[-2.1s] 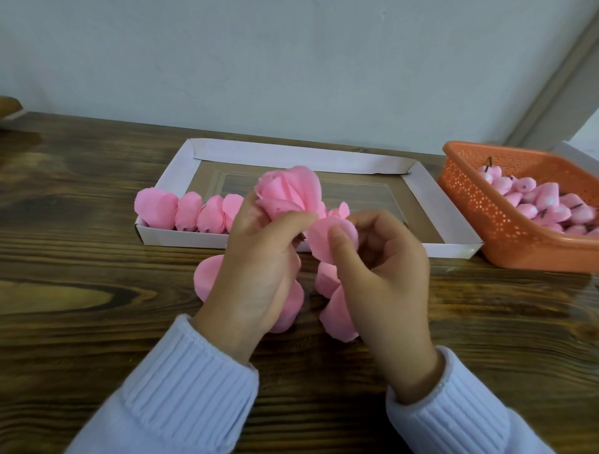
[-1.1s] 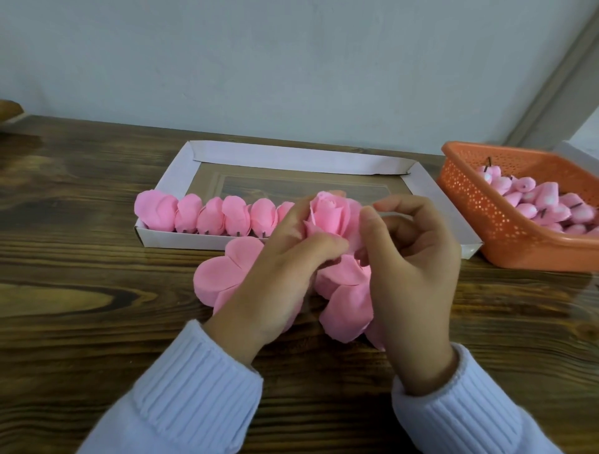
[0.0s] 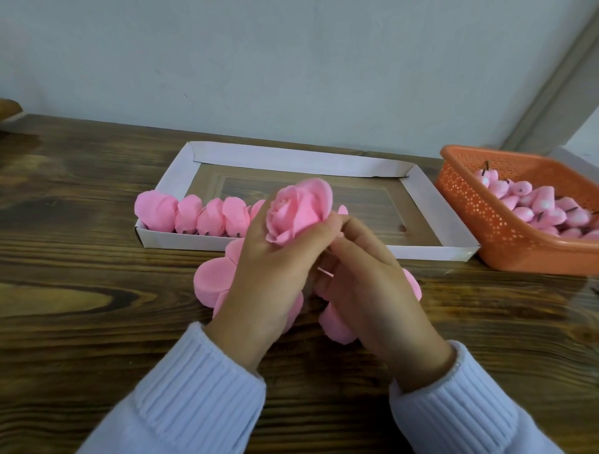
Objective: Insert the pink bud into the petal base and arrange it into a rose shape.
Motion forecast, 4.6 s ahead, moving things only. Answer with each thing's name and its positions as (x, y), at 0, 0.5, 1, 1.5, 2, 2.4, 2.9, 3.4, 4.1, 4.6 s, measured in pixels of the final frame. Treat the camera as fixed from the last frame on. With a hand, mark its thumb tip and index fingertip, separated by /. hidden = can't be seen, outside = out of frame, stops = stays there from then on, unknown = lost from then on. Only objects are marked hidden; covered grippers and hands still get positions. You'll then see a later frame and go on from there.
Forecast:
pink foam rose: (299, 212) (298, 221) (297, 217) (309, 227) (304, 231) (303, 227) hidden (317, 237) hidden (305, 235)
left hand: (340, 223)/(326, 196) (367, 222)/(340, 204) (341, 205)/(330, 204) (370, 219)/(354, 219) (358, 219)/(359, 220) (363, 229)/(354, 227) (359, 227)/(354, 230) (356, 222)/(364, 227) (365, 227)/(369, 225) (332, 204)/(348, 234)
right hand: (315, 231)/(301, 232) (320, 227)/(283, 222) (306, 240)/(281, 223) (311, 237)/(282, 242) (316, 230)/(279, 218) (318, 236)/(286, 207) (303, 241)/(276, 233) (311, 238)/(274, 235) (315, 241)/(287, 256) (309, 245)/(281, 234)

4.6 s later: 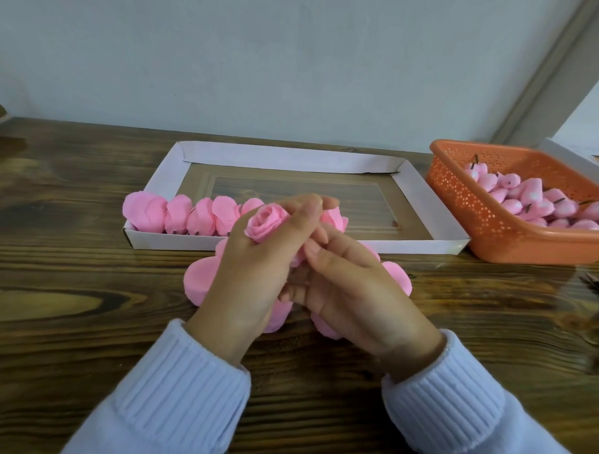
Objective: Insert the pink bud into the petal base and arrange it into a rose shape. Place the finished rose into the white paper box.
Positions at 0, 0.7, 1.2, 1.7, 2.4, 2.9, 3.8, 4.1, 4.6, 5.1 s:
pink foam rose: hidden (263, 228) (296, 242) (300, 215) (353, 221) (346, 221) (351, 218) stops
left hand: (317, 199)/(334, 228) (308, 202)/(300, 252) (281, 186)/(297, 234) (244, 174)/(281, 174) (213, 194)/(241, 192) (223, 196)/(247, 193) (234, 200)/(251, 194) (238, 202)/(256, 195) (243, 202)/(257, 197) (245, 202)/(260, 200)
right hand: (297, 241)/(268, 230) (283, 255)/(276, 243) (284, 251)/(283, 221) (300, 231)/(325, 244) (348, 223)/(359, 227) (341, 219)/(350, 229) (520, 218)/(526, 222) (507, 213)/(508, 213) (510, 217)/(519, 225) (544, 126)/(537, 129)

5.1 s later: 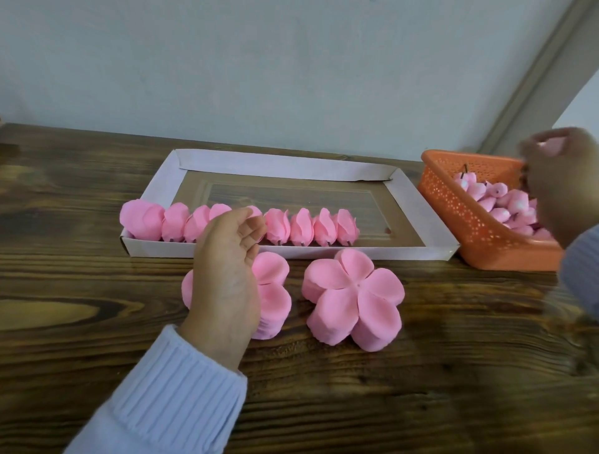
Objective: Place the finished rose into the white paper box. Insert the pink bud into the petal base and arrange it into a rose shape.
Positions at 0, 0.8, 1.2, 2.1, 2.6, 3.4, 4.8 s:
pink bud with short stem: (554, 147) (379, 246) (377, 247) (393, 232) (394, 260) (368, 216) (305, 245)
pink five-petal base: (357, 285) (357, 285) (358, 283) (362, 285) (323, 251) (327, 258) (321, 259)
left hand: (243, 210)/(258, 209) (246, 212)/(261, 209) (248, 213)/(262, 211) (354, 264)/(362, 256) (313, 235)/(333, 240) (314, 244)/(337, 233) (347, 255)/(348, 236)
right hand: (527, 139)/(520, 141) (348, 254)/(350, 242) (351, 254)/(354, 247) (341, 234)/(341, 210) (363, 213)/(356, 248) (323, 209)/(350, 215) (323, 263)/(314, 238)

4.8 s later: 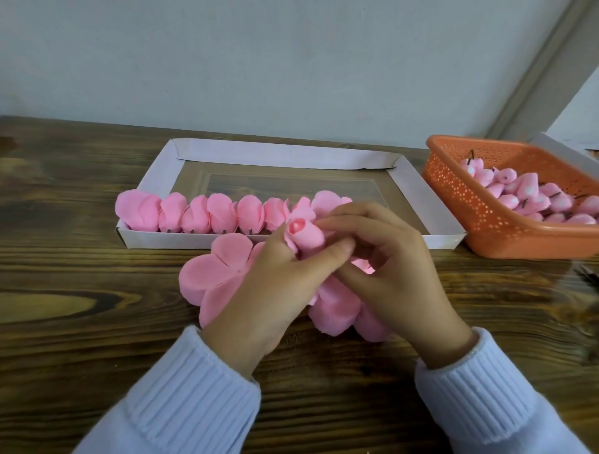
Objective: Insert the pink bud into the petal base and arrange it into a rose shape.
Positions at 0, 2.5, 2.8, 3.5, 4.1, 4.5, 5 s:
pink bud with short stem: (305, 234) (328, 260) (341, 257) (304, 228) (298, 224) (316, 234) (295, 221)
pink five-petal base: (320, 245) (337, 265) (345, 266) (334, 250) (325, 249) (330, 253) (317, 240)
left hand: (349, 243)/(350, 224) (328, 264)/(346, 264) (360, 287)/(372, 231) (342, 222)/(350, 212) (333, 213)/(329, 203) (352, 225)/(364, 222) (314, 206)/(346, 213)
right hand: (324, 253)/(314, 226) (311, 274)/(330, 215) (323, 266)/(335, 217) (364, 216)/(348, 226) (348, 226)/(352, 233) (353, 223)/(358, 235) (315, 252)/(325, 220)

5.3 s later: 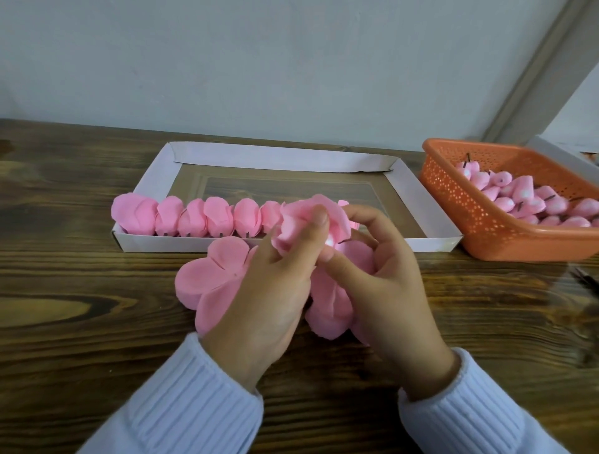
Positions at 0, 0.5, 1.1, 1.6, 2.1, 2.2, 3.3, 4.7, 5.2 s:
pink bud with short stem: (299, 227) (288, 241) (274, 235) (282, 236) (280, 234) (281, 236) (283, 230) (294, 229) (289, 234)
pink five-petal base: (320, 243) (314, 250) (311, 249) (308, 242) (304, 240) (306, 241) (311, 235) (306, 232) (295, 237)
left hand: (326, 208)/(342, 224) (348, 235)/(361, 222) (336, 205)/(340, 227) (330, 211)/(343, 248) (320, 199)/(345, 222) (324, 203)/(349, 222) (325, 208)/(355, 212) (362, 250)/(354, 241) (356, 232)/(338, 232)
right hand: (313, 248)/(323, 215) (312, 258)/(298, 224) (337, 241)/(334, 243) (346, 229)/(354, 214) (311, 256)/(292, 240) (309, 252)/(287, 236) (348, 235)/(345, 249) (355, 236)/(339, 242) (320, 255)/(317, 286)

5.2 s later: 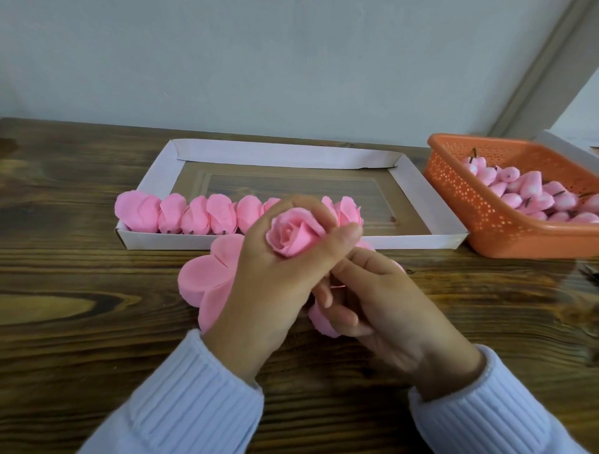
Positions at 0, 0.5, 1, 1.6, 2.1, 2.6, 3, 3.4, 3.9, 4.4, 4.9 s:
pink bud with short stem: (291, 231) (299, 236) (300, 240) (292, 241) (305, 243) (291, 240) (206, 223) (205, 224) (211, 229) stops
pink five-petal base: (297, 234) (305, 239) (303, 242) (297, 244) (310, 246) (296, 243) (209, 225) (208, 226) (214, 231) stops
pink five-petal base: (233, 271) (233, 271) (233, 271) (233, 271) (233, 271) (233, 271) (233, 271) (233, 271) (233, 271) (255, 278) (260, 267)
left hand: (358, 229)/(340, 229) (370, 249)/(371, 227) (361, 233)/(372, 230) (368, 228)/(370, 233) (365, 236)/(375, 247) (348, 217)/(357, 250) (162, 164)/(190, 204) (166, 170)/(190, 203) (175, 174)/(196, 207) stops
right hand: (322, 252)/(319, 283) (323, 249)/(297, 261) (316, 249)/(279, 267) (320, 252)/(285, 234) (317, 244)/(284, 251) (321, 243)/(283, 265) (313, 235)/(302, 228) (255, 244)/(260, 235) (267, 244)/(266, 232) (272, 244)/(267, 241) (278, 228)/(277, 217)

